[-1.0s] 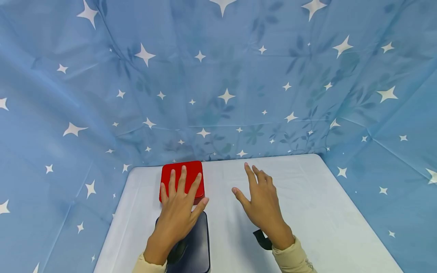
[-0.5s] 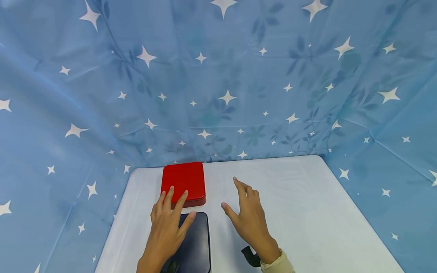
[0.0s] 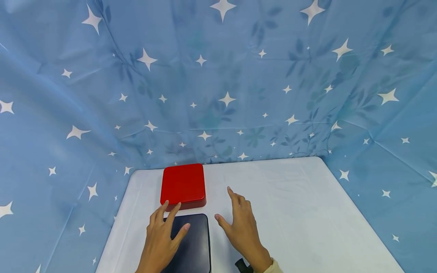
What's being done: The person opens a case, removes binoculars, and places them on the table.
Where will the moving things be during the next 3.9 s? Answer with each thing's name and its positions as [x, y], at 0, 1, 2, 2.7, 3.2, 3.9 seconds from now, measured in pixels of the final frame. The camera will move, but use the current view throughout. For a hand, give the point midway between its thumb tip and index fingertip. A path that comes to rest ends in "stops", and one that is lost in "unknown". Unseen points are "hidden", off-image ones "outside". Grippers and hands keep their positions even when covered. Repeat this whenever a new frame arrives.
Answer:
dark navy case lid: [184, 245] [184, 245] [181, 245] [182, 243] [189, 240] [207, 237]
left hand: [188, 216] [177, 235] [170, 246] [171, 245] [177, 242] [194, 236]
right hand: [224, 203] [211, 225] [205, 239] [207, 237] [213, 235] [231, 230]

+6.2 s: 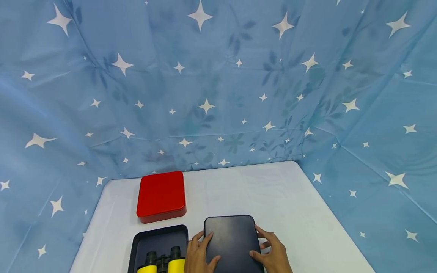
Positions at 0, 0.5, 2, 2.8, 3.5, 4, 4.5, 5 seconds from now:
left hand: [220, 248] [223, 249] [223, 251] [227, 246] [219, 244] [196, 244] [180, 249] [166, 258]
right hand: [255, 241] [257, 242] [257, 247] [253, 240] [236, 233] [217, 232] [199, 235] [184, 243]

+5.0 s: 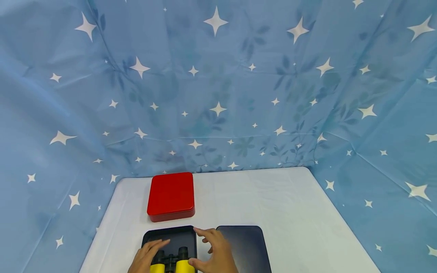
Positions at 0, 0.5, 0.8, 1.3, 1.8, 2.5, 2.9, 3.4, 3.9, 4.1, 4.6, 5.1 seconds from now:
yellow and black binoculars: [171, 269] [171, 269] [171, 269] [170, 268] [169, 265] [171, 262] [173, 261] [173, 262] [173, 262] [171, 261] [167, 260] [167, 255]
left hand: [175, 258] [169, 264] [169, 266] [170, 265] [169, 269] [173, 266] [169, 270] [172, 262] [173, 265] [172, 262] [166, 269] [163, 254]
right hand: [193, 243] [183, 254] [179, 260] [178, 261] [177, 261] [177, 262] [178, 262] [179, 261] [180, 261] [179, 261] [177, 259] [180, 252]

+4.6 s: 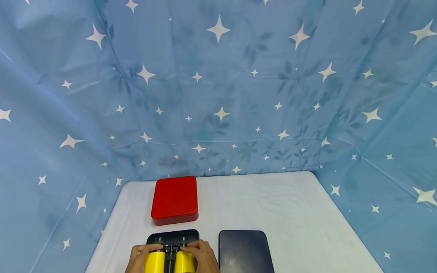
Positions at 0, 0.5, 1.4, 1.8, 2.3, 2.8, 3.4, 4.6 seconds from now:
yellow and black binoculars: [170, 262] [170, 258] [186, 251] [196, 249] [207, 247] [218, 245] [231, 244] [249, 245]
left hand: [169, 272] [166, 256] [181, 252] [191, 250] [202, 248] [213, 244] [225, 243] [242, 242]
right hand: [180, 262] [183, 255] [199, 246] [208, 244] [219, 243] [231, 241] [244, 241] [263, 242]

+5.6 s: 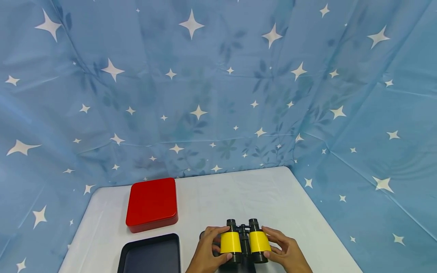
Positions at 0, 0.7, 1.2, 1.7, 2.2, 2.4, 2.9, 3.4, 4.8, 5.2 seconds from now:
yellow and black binoculars: [244, 242] [257, 242] [263, 245] [266, 245] [271, 247] [272, 248] [274, 250] [276, 251] [285, 251] [285, 251]
left hand: [235, 241] [245, 242] [251, 246] [254, 247] [259, 248] [260, 249] [262, 251] [265, 252] [275, 252] [275, 252]

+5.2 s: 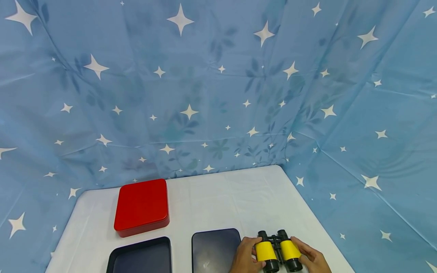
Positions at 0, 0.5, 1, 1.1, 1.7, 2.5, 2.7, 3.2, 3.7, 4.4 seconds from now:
left hand: [267, 252] [267, 249] [264, 240] [264, 239] [249, 233] [219, 226] [210, 226] [191, 225] [176, 223] [159, 221]
right hand: [299, 248] [300, 245] [292, 239] [290, 238] [273, 234] [246, 224] [239, 224] [223, 222] [211, 218] [195, 216]

